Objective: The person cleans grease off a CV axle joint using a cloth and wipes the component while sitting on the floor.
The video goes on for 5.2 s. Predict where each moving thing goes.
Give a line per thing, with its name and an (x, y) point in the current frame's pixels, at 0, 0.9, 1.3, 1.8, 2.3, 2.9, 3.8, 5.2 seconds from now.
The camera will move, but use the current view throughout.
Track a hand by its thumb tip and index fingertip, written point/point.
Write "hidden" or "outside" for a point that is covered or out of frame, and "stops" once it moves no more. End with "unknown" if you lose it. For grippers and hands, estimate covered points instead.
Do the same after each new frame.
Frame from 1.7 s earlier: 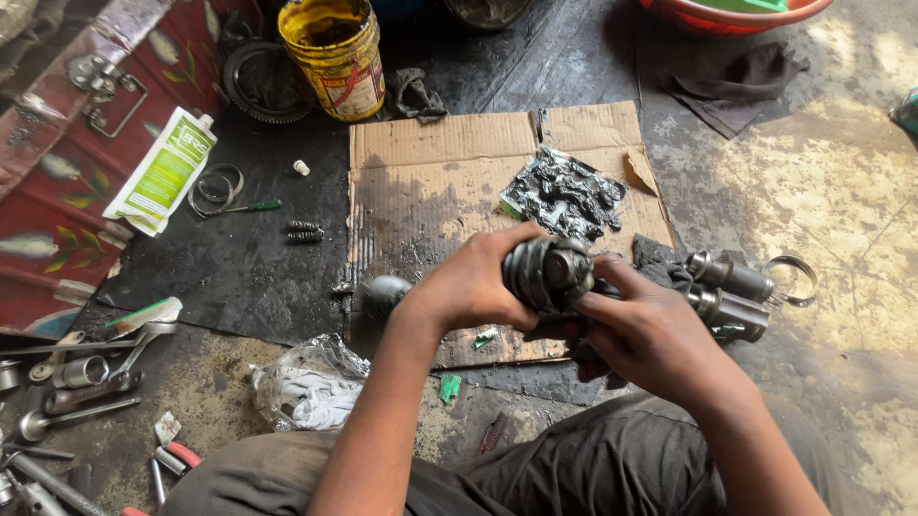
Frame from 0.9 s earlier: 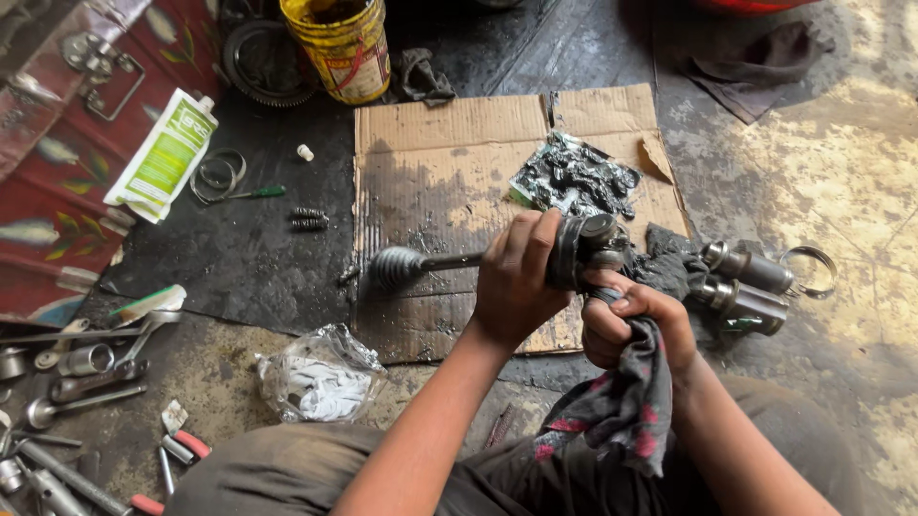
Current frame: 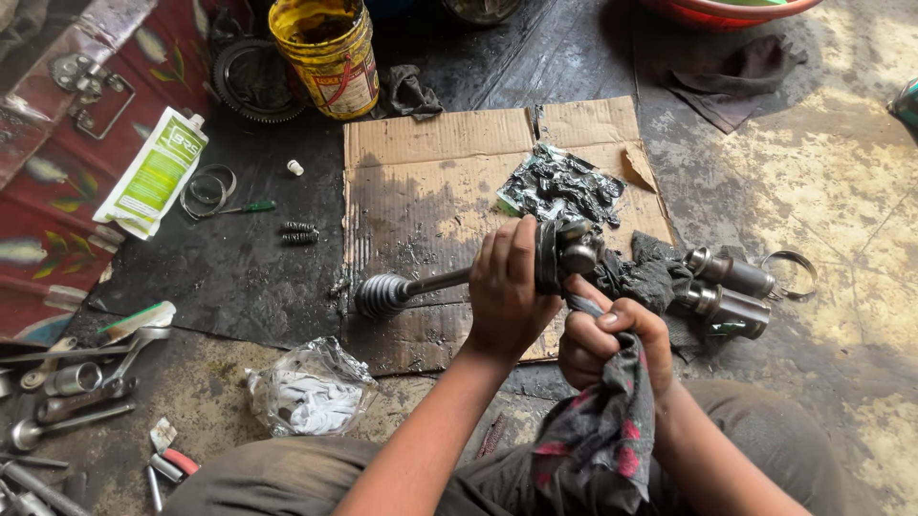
CV axle with black rubber boots: (470, 274) (472, 274) (507, 295) (439, 306) (428, 298) (427, 298) (427, 305) (429, 307)
dark gray cloth with red marks: (602, 423) (606, 403) (591, 410) (579, 407) (592, 388) (572, 333) (582, 329) (598, 335)
left hand: (551, 261)/(529, 218) (547, 255)/(537, 217) (523, 352)/(548, 263) (519, 283)/(508, 236) (518, 268)/(497, 221) (509, 270)/(490, 223) (513, 275)/(502, 232) (526, 285)/(509, 235)
right hand: (612, 320)/(575, 286) (603, 311)/(559, 269) (581, 347)/(584, 354) (570, 320)/(539, 299) (600, 352)/(575, 320) (567, 303)/(565, 300) (577, 296)/(575, 287) (618, 288)/(581, 266)

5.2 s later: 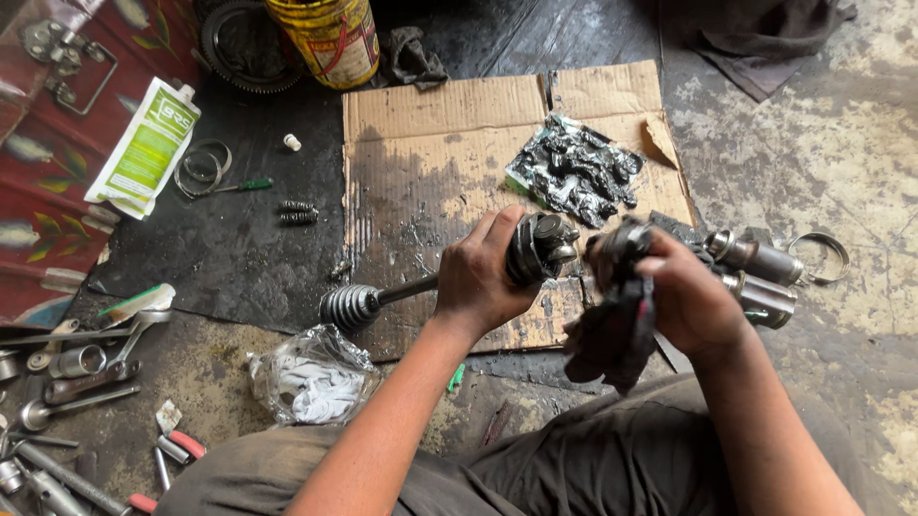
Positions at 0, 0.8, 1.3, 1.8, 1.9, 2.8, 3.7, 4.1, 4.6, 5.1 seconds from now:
CV axle with black rubber boots: (438, 281) (439, 279) (438, 277) (452, 284) (453, 284) (450, 279) (451, 277) (461, 271) (464, 275) (457, 302)
dark gray cloth with red marks: (617, 315) (683, 259) (679, 216) (573, 237) (571, 260) (603, 248) (618, 252) (592, 259) (553, 313) (565, 289)
left hand: (540, 260)/(524, 206) (539, 259)/(524, 203) (540, 250)/(521, 202) (563, 282)/(542, 222) (556, 280)/(548, 227) (570, 261)/(542, 208) (571, 277)/(542, 214) (554, 241)/(538, 209) (543, 254)/(536, 211) (556, 259)/(545, 219)
right hand: (642, 265)/(601, 241) (733, 235)/(738, 234) (749, 213)/(703, 184) (572, 275)/(576, 222) (569, 274)/(574, 220) (632, 207)/(620, 194) (632, 216)/(632, 194) (591, 267)/(607, 218) (569, 281)/(584, 221) (573, 264)/(579, 232)

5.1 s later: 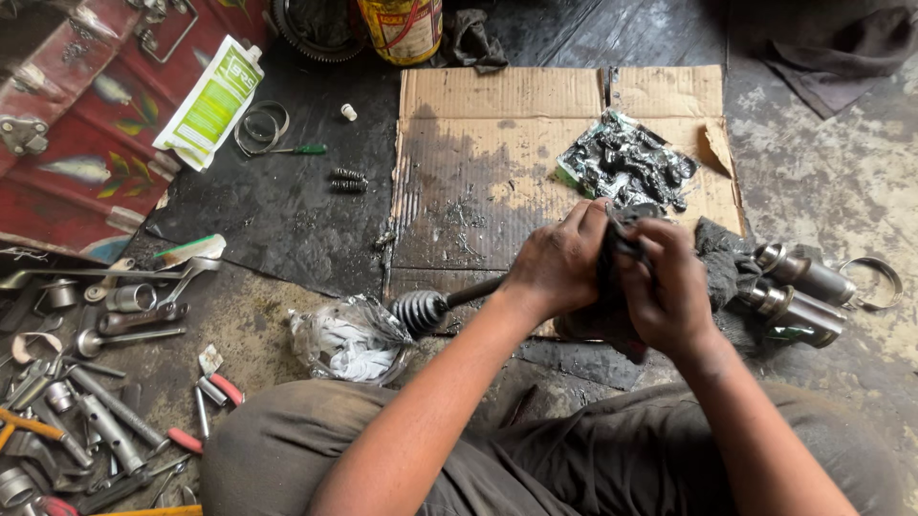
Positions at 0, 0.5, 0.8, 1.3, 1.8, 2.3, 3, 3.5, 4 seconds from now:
CV axle with black rubber boots: (498, 284) (503, 259) (583, 211) (509, 268) (516, 275) (585, 222) (511, 282) (485, 254) (511, 267)
dark gray cloth with red marks: (614, 280) (700, 298) (666, 289) (613, 281) (627, 290) (632, 291) (685, 211) (628, 264) (645, 259)
left hand: (604, 250)/(598, 208) (610, 239)/(596, 171) (611, 249)/(599, 179) (592, 243)/(601, 176) (604, 260)/(606, 205) (618, 265)/(606, 193) (601, 258)/(598, 214) (589, 224)/(575, 156) (587, 263)/(589, 162)
right hand: (624, 255)/(635, 224) (787, 285)/(821, 228) (694, 249)/(703, 179) (628, 242)/(688, 174) (654, 230)/(690, 175) (666, 238)/(676, 192) (636, 255)/(632, 199) (710, 189)/(641, 186) (705, 236)/(687, 183)

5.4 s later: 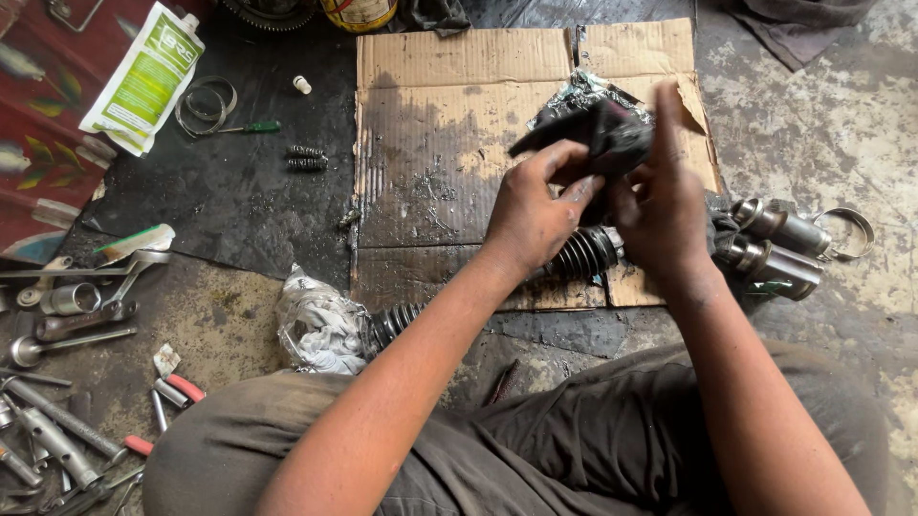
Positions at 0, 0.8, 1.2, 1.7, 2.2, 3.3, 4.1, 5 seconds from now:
CV axle with black rubber boots: (552, 265) (552, 265) (552, 265) (552, 265) (467, 304) (548, 204) (574, 190) (588, 182)
dark gray cloth with red marks: (595, 140) (606, 166) (529, 220) (676, 214) (773, 228) (637, 219) (642, 217) (634, 217)
left hand: (600, 181)/(594, 160) (608, 157)/(583, 173) (667, 209)/(657, 209) (588, 227)/(590, 205) (570, 276)/(547, 258) (585, 204)/(556, 176) (604, 207)/(595, 192) (569, 138)/(552, 187)
right hand: (623, 180)/(675, 92) (615, 169)/(594, 193) (614, 206)/(584, 203) (634, 164)/(626, 176) (656, 183)/(646, 199) (607, 199)/(593, 189) (640, 188)/(605, 165) (641, 192)/(608, 162)

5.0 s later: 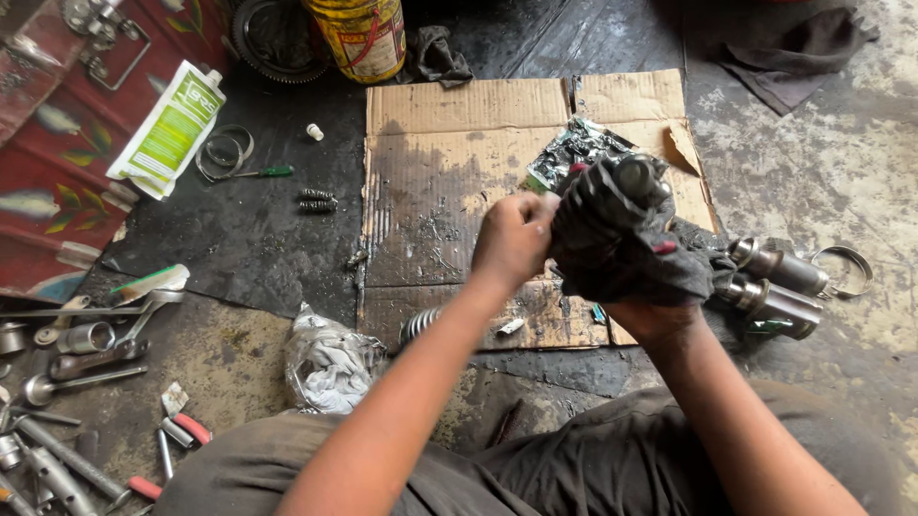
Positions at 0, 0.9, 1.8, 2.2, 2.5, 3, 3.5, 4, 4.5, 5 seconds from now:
CV axle with black rubber boots: (581, 229) (595, 215) (540, 217) (528, 202) (539, 209) (559, 188) (536, 194) (533, 222) (489, 200) (491, 210)
dark gray cloth with red marks: (631, 261) (637, 255) (591, 280) (593, 262) (559, 280) (574, 270) (563, 271) (564, 264) (707, 251) (562, 277)
left hand: (563, 183)/(548, 229) (574, 214)/(573, 245) (596, 250)/(584, 186) (593, 218)/(589, 176) (599, 227)/(590, 177) (617, 201)/(599, 146) (598, 208)/(585, 151) (571, 206)/(569, 140) (531, 158)/(485, 102) (540, 155)/(483, 95)
right hand: (637, 237)/(603, 205) (645, 215)/(613, 201) (552, 285)/(555, 267) (558, 242)/(561, 234) (519, 273)/(534, 270) (542, 268)/(542, 263) (537, 260)/(538, 254) (533, 262)/(529, 258) (653, 248)/(662, 246) (515, 281)/(514, 251)

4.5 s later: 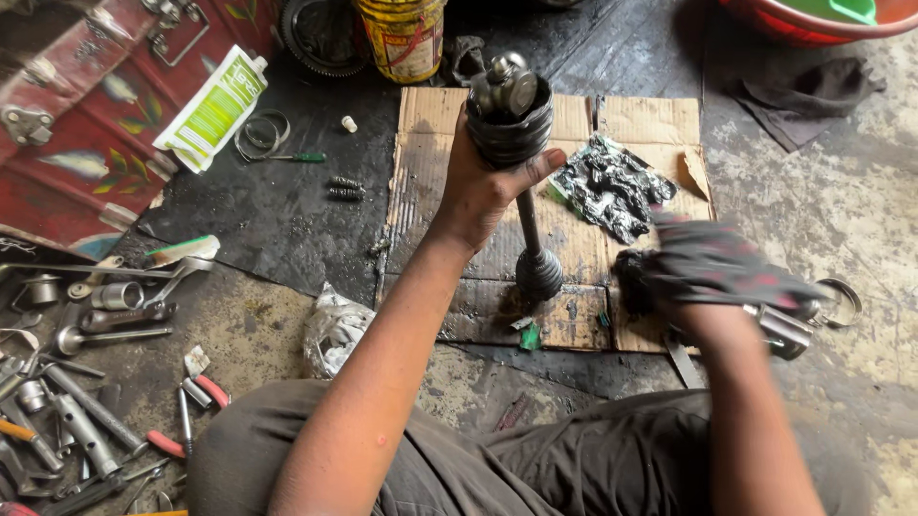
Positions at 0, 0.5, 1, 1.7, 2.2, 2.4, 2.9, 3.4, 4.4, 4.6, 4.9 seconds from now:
CV axle with black rubber boots: (522, 193) (526, 200) (510, 200) (489, 205) (486, 207) (491, 210) (488, 200) (506, 163) (546, 180) (510, 161) (491, 176)
dark gray cloth with red marks: (710, 265) (571, 280) (576, 275) (561, 281) (553, 279) (556, 279) (557, 280) (558, 261) (577, 261) (621, 249) (624, 255)
left hand: (560, 160)/(518, 107) (570, 157)/(519, 100) (536, 161)/(522, 138) (491, 148)/(489, 125) (507, 161)/(500, 139) (512, 166)/(510, 143) (505, 155)/(477, 116) (551, 160)/(484, 111) (589, 188)/(544, 113) (552, 157)/(502, 96) (511, 139)/(460, 85)
right hand: (659, 259)/(668, 258) (526, 280)/(527, 252) (559, 276)/(540, 259) (566, 289)/(543, 274) (525, 284)/(513, 293) (527, 279)/(518, 289) (533, 284)/(525, 272) (568, 259)/(546, 252) (560, 247)/(565, 237) (601, 251)/(596, 250) (585, 257)/(594, 257)

